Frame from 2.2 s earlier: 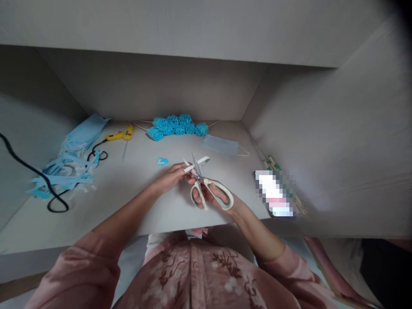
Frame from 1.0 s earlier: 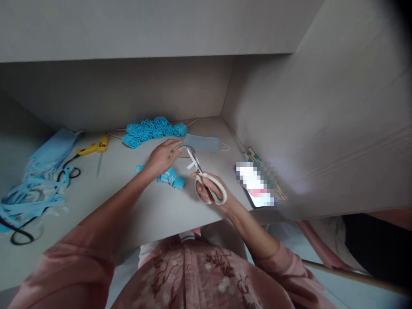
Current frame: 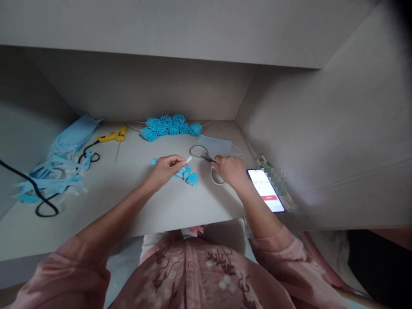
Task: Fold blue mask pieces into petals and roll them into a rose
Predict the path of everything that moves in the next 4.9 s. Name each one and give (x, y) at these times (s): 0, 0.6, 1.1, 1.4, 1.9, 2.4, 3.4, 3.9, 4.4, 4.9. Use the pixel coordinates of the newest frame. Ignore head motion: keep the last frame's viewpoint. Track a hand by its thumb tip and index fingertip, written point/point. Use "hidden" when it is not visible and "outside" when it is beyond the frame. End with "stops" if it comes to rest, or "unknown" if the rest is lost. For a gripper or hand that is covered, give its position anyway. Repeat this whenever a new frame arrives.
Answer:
folded blue mask piece: (154, 161) (156, 162) (157, 162) (161, 154) (175, 157) (172, 157) (174, 157) (174, 158) (174, 156) (175, 160)
short white tape strip: (189, 160) (183, 158) (181, 143) (175, 138) (178, 138) (172, 152) (174, 153) hidden hidden hidden
left hand: (189, 163)/(185, 166) (180, 159)/(180, 162) (153, 161)/(152, 161) (157, 154)/(156, 155) (173, 154)/(174, 154) (171, 155)/(171, 159) stops
right hand: (213, 163)/(217, 164) (186, 154)/(187, 158) (185, 144)/(184, 146) (176, 149)/(176, 140) (179, 154)/(179, 141) (178, 153)/(177, 155) (178, 153)/(178, 155) (178, 153)/(176, 155) (183, 148)/(179, 143) (176, 154)/(175, 143)

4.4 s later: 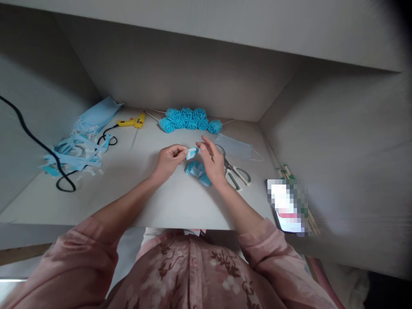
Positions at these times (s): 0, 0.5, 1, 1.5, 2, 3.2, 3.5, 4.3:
right hand: (202, 146)/(199, 140) (194, 152)/(194, 140) (198, 148)/(195, 142) (195, 153)/(196, 155) (192, 156)/(195, 159) (194, 154)/(192, 145) (196, 153)/(193, 144) (196, 153)/(194, 142)

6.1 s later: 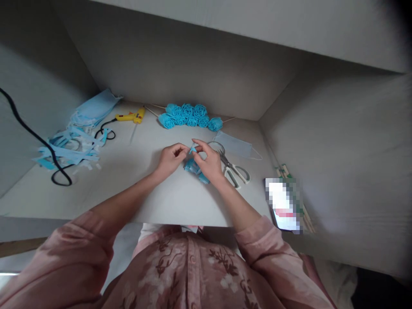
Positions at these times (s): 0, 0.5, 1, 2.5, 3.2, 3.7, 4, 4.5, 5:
folded blue mask piece: (192, 150) (189, 148) (189, 148) (192, 150) (196, 142) (196, 142) (193, 146) stops
left hand: (185, 150)/(187, 152) (191, 151)/(184, 154) (189, 151)/(184, 155) (187, 154)/(190, 153) (165, 135)/(168, 134) unknown

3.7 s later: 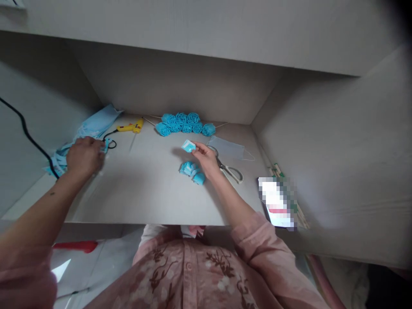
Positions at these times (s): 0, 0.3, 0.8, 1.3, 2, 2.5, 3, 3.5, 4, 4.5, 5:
folded blue mask piece: (189, 147) (186, 150) (186, 150) (188, 152) (189, 147) (189, 149) (189, 151) (189, 147) (191, 145) (185, 147) (181, 141)
white tape backing strip: hidden hidden hidden hidden hidden hidden hidden (179, 145) (100, 143) hidden hidden
right hand: (191, 150)/(189, 143) (189, 152)/(185, 147) (190, 150)/(187, 144) (190, 151)/(187, 143) (188, 152)/(190, 156) (189, 154)/(188, 158) (189, 155)/(188, 158) (190, 152)/(191, 157) (191, 150)/(192, 154) (185, 153)/(187, 156) (197, 146)/(195, 141)

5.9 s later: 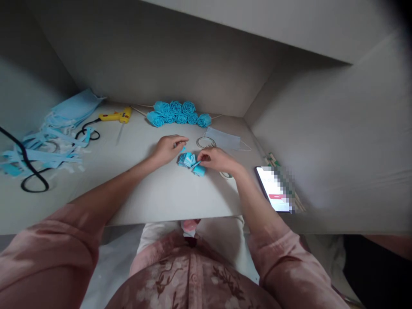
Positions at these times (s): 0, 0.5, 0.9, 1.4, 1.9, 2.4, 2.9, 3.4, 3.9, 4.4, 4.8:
folded blue mask piece: (196, 164) (201, 137) (194, 144) (190, 140) (193, 136) (191, 139) (191, 140) (191, 141) (197, 135) (192, 137) (184, 144)
left hand: (184, 143)/(189, 141) (192, 159)/(200, 159) (188, 141)/(188, 144) (188, 140)/(184, 144) (188, 143)/(186, 144) (188, 147)/(188, 148) (184, 148)/(188, 149) (185, 148)/(188, 150) (168, 128)/(170, 128) (75, 131)/(74, 141) (102, 136)/(102, 120)
right hand: (202, 163)/(199, 163) (204, 136)/(205, 135) (196, 141)/(194, 133) (195, 143)/(192, 136) (196, 144)/(194, 134) (193, 147)/(191, 134) (194, 147)/(191, 134) (194, 148)/(191, 134) (200, 139)/(199, 133) (194, 143)/(195, 139) (188, 149)/(188, 144)

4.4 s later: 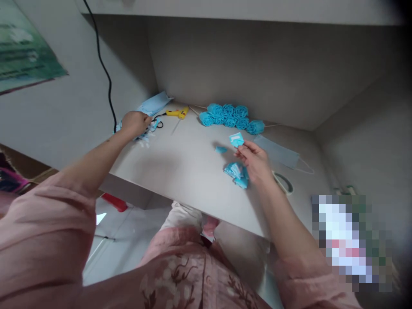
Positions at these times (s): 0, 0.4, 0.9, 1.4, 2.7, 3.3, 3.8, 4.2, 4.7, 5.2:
folded blue mask piece: (237, 140) (228, 144) (226, 147) (223, 153) (228, 149) (230, 149) (241, 142) (245, 141) (244, 141) (247, 142)
left hand: (151, 119)/(149, 126) (166, 125)/(169, 113) (227, 141)/(225, 144) (228, 148)/(224, 150) (226, 150)/(225, 152) (223, 148)/(224, 152) (170, 111)/(173, 112) (146, 118)/(139, 122) (187, 127)/(189, 124) (215, 145)/(216, 146)
right hand: (238, 146)/(240, 142) (230, 150)/(231, 145) (229, 151)/(228, 149) (228, 152)/(227, 156) (231, 151)/(228, 152) (233, 149)/(231, 151) (247, 141)/(245, 143) (249, 138)/(249, 141) (248, 141)/(248, 141) (252, 141)/(252, 139)

